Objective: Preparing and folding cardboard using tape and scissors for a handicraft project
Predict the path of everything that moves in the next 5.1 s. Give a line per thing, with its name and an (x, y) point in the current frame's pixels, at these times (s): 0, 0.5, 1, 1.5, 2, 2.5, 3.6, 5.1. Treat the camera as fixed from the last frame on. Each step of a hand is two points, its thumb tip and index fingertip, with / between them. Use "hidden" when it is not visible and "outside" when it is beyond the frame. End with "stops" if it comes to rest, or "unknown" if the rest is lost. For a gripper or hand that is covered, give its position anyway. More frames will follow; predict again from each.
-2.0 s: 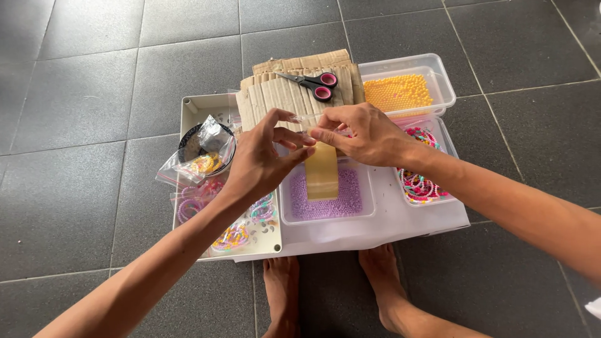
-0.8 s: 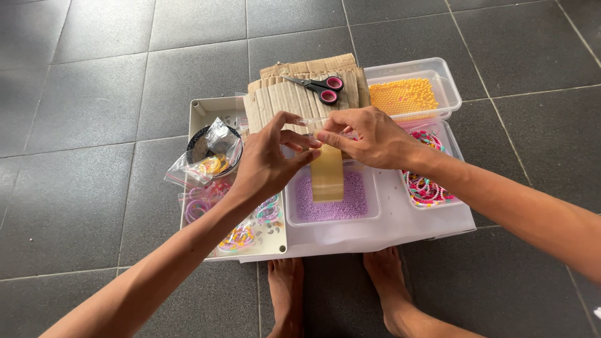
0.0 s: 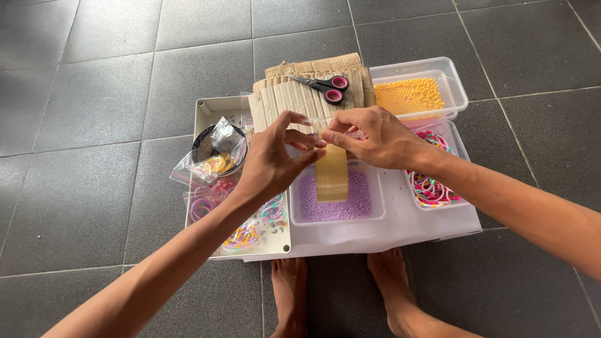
left hand: (321, 153)/(310, 125) (322, 153)/(311, 126) (322, 153)/(311, 126) (321, 153)/(310, 127) (320, 153)/(310, 126) (319, 151)/(306, 125) (325, 148)/(311, 132) (326, 155)/(313, 141)

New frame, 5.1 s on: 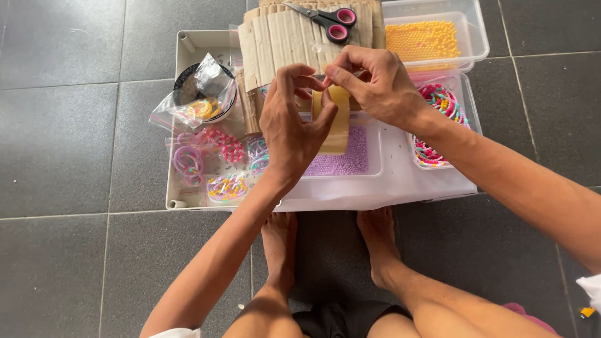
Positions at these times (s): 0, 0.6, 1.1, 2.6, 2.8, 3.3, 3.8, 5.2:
black scissors with pink-lined handles: (326, 20) (326, 20) (326, 20) (326, 20) (326, 20) (326, 20) (323, 19) (356, 92)
left hand: (325, 99)/(312, 79) (325, 100)/(310, 79) (331, 91)/(307, 61) (331, 103)/(314, 109) (331, 92)/(319, 99) (326, 94)/(330, 91) (329, 73)/(328, 87) (322, 74)/(325, 76)
right hand: (324, 70)/(332, 85) (323, 70)/(331, 85) (322, 72)/(327, 78) (328, 94)/(338, 88) (334, 120)/(339, 82) (330, 106)/(334, 71) (335, 35)/(341, 19) (367, 108)/(367, 89)

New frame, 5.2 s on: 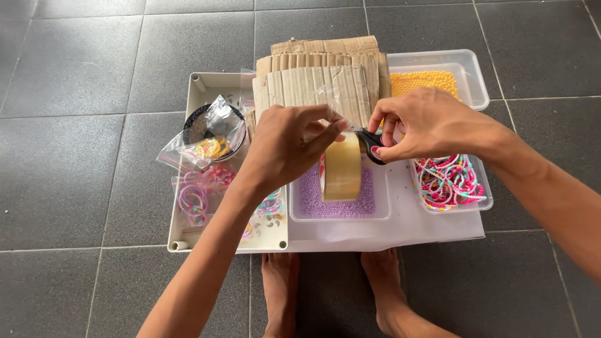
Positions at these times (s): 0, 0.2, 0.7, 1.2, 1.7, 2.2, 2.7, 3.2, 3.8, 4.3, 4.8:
black scissors with pink-lined handles: (367, 140) (373, 142) (373, 132) (378, 125) (392, 131) (394, 122) (386, 122) (382, 125) (384, 128) (387, 125) (382, 123)
left hand: (338, 128)/(340, 129) (339, 134)/(346, 128) (345, 133)/(347, 132) (339, 132)/(344, 136) (342, 119)/(340, 125) (342, 118)/(337, 119) (346, 110)/(338, 122) (343, 113)/(339, 121) (345, 114)/(341, 123) (341, 115)/(334, 122) (344, 111)/(334, 123)
right hand: (380, 157)/(379, 138) (387, 156)/(385, 147) (387, 146)/(372, 136) (400, 151)/(388, 112) (410, 160)/(394, 125) (418, 155)/(401, 115) (410, 156)/(390, 115) (409, 151)/(386, 116) (413, 145)/(386, 125) (417, 152)/(390, 117) (407, 147)/(386, 112)

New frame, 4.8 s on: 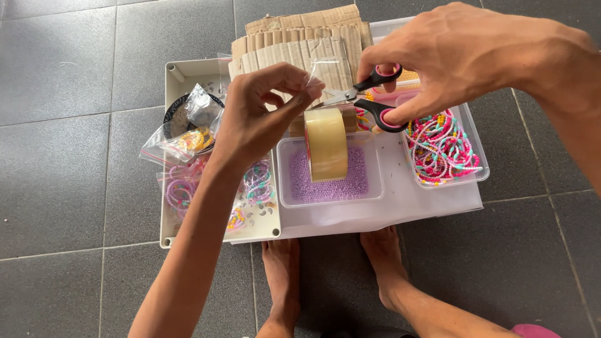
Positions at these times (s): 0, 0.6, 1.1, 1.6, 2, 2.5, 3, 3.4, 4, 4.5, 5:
black scissors with pink-lined handles: (360, 96) (346, 104) (348, 104) (352, 70) (331, 69) (321, 78) (308, 69) stops
small piece of clear tape: hidden hidden (321, 65) (297, 57) (290, 72) (289, 77) (297, 75) (282, 76) (295, 56) (287, 68) (290, 85)
left hand: (320, 87)/(311, 101) (317, 91)/(319, 92) (317, 76)/(316, 80) (290, 65)/(269, 72) (284, 71)/(274, 66) (280, 82)/(277, 69) (297, 82)/(267, 30) (285, 75)/(249, 38) (290, 77)/(295, 61) (286, 67)/(274, 58) (294, 84)/(269, 64)
right hand: (392, 121)/(368, 84) (374, 130)/(358, 94) (382, 114)/(364, 99) (381, 92)/(363, 70) (354, 77)/(360, 71) (344, 75)/(338, 73) (298, 82)/(295, 70) (292, 83)/(274, 73) (296, 58)/(303, 27) (308, 69)/(283, 52) (291, 89)/(288, 65)

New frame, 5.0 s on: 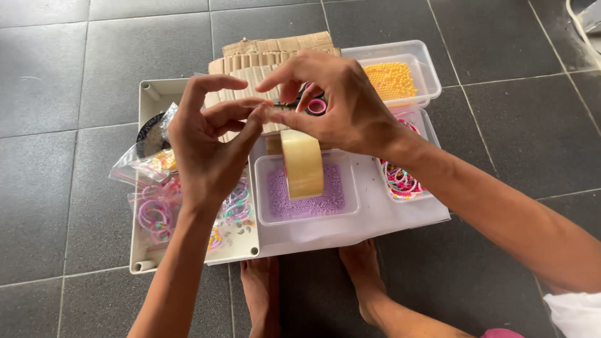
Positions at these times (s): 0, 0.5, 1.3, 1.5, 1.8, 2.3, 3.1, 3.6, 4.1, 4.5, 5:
small piece of clear tape: (265, 110) (265, 107) (256, 96) (244, 98) (259, 108) (251, 98) (278, 111) (275, 108) (283, 115) (286, 90) (299, 73)
left hand: (268, 109)/(243, 90) (257, 113)/(233, 98) (252, 102)/(218, 108) (242, 103)/(204, 107) (261, 111)/(224, 110) (257, 106)/(240, 94) (288, 113)/(268, 97) (262, 119)/(264, 107) (303, 133)/(299, 102) (273, 119)/(271, 95) (301, 128)/(274, 125)
right hand: (266, 113)/(262, 91) (270, 106)/(280, 105) (279, 113)/(267, 96) (265, 129)/(249, 99) (258, 115)/(258, 97) (266, 109)/(252, 100) (274, 126)/(279, 116) (281, 100)/(281, 103) (284, 114)/(308, 112) (292, 84)/(288, 85) (306, 80)/(296, 65)

